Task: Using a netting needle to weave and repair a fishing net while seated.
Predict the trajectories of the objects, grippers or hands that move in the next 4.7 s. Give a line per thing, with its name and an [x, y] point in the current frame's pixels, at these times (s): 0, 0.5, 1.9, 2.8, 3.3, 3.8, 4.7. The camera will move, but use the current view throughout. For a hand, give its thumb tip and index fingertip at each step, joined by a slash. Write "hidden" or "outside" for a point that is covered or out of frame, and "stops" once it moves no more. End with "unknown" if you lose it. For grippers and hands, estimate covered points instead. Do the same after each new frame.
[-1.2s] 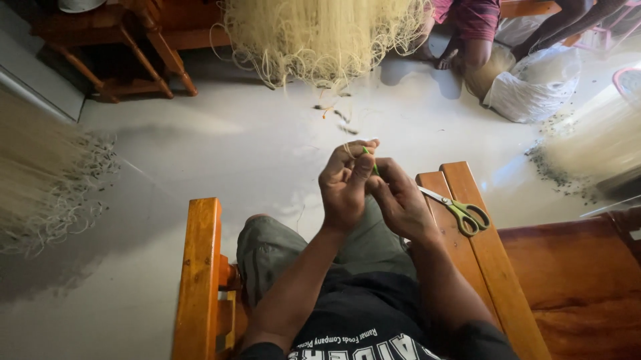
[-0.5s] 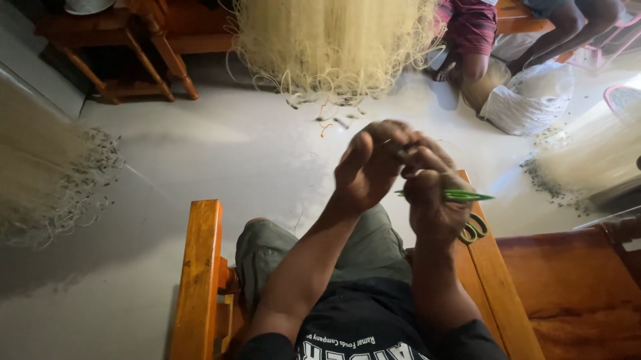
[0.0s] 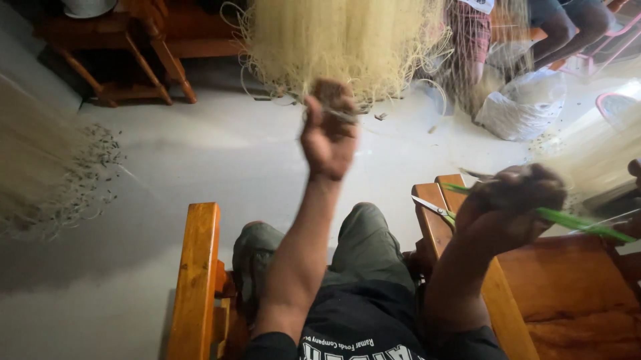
green netting needle: [541, 212] [527, 172] [361, 139] [331, 182] [340, 185] [317, 194] [456, 183]
pale yellow fishing net with weighted line: [346, 52] [348, 53] [330, 49] [347, 61] [343, 64] [343, 61] [335, 43]
left hand: [312, 99]/[322, 78] [173, 122]/[182, 112] [282, 172]/[212, 138] [160, 166]/[135, 152] [178, 167]/[156, 159] [265, 190]/[249, 177] [196, 104]/[195, 88]
right hand: [537, 187]/[537, 177] [542, 143]/[530, 140] [368, 107]/[350, 94] [309, 171]/[316, 168] [325, 166]/[329, 171] [313, 173]/[290, 174] [471, 157]/[466, 140]

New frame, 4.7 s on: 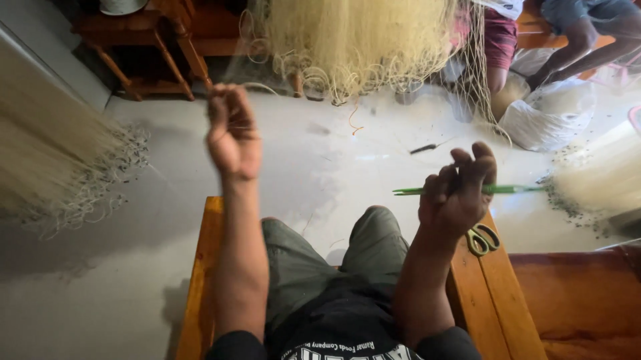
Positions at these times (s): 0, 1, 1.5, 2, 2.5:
green netting needle: [469, 190] [419, 176] [450, 179] [471, 183] [465, 182]
pale yellow fishing net with weighted line: [353, 48] [363, 56] [359, 56] [356, 53] [355, 50]
left hand: [217, 104]/[218, 88] [143, 128]/[142, 113] [166, 134]/[173, 128] [231, 159]/[229, 153] [218, 164]/[204, 151]
right hand: [485, 164]/[480, 147] [421, 149]/[411, 145] [456, 152]/[451, 147] [486, 153]/[473, 151] [480, 153]/[466, 150]

